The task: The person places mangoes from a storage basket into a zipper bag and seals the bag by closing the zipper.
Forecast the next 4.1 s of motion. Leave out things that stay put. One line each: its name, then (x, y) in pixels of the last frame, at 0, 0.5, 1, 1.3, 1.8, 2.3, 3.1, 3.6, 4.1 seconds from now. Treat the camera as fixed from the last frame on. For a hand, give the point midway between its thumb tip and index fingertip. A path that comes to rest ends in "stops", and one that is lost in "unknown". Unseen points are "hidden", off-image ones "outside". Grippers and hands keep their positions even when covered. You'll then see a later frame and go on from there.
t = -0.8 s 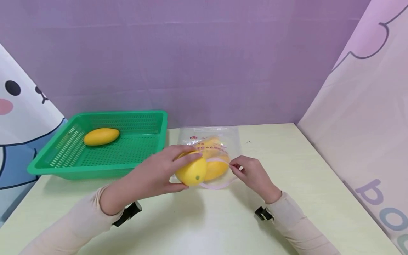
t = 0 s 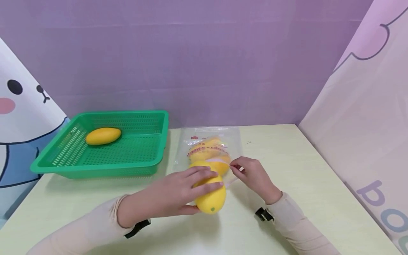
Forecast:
large yellow mango: (208, 188) (213, 200) (217, 200) (220, 199) (223, 199) (223, 197) (223, 196) (220, 190) (216, 182)
yellow mango: (215, 167) (215, 167) (215, 167) (215, 167) (215, 167) (214, 167) (214, 163) (213, 160) (212, 158)
yellow mango: (205, 149) (205, 149) (205, 149) (205, 149) (205, 149) (205, 149) (204, 147) (202, 144) (201, 141)
left hand: (210, 200) (217, 212) (219, 213) (221, 208) (225, 210) (225, 207) (226, 204) (222, 196) (219, 183)

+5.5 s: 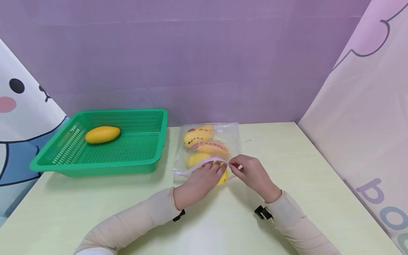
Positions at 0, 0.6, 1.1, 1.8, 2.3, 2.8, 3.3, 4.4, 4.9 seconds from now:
large yellow mango: (213, 174) (213, 170) (214, 168) (213, 165) stops
left hand: (217, 173) (219, 168) (221, 161) (221, 155) (221, 155) (221, 158) (220, 162) (210, 180) (209, 182)

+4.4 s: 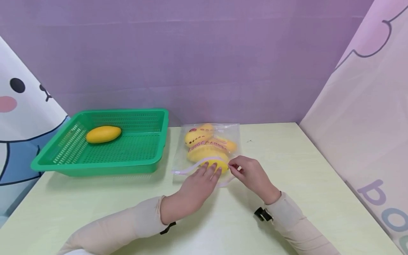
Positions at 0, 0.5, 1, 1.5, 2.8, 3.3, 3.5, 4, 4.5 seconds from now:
left hand: (212, 180) (210, 182) (204, 176) (194, 166) (165, 142) (156, 137) (154, 135) (149, 131) (144, 128)

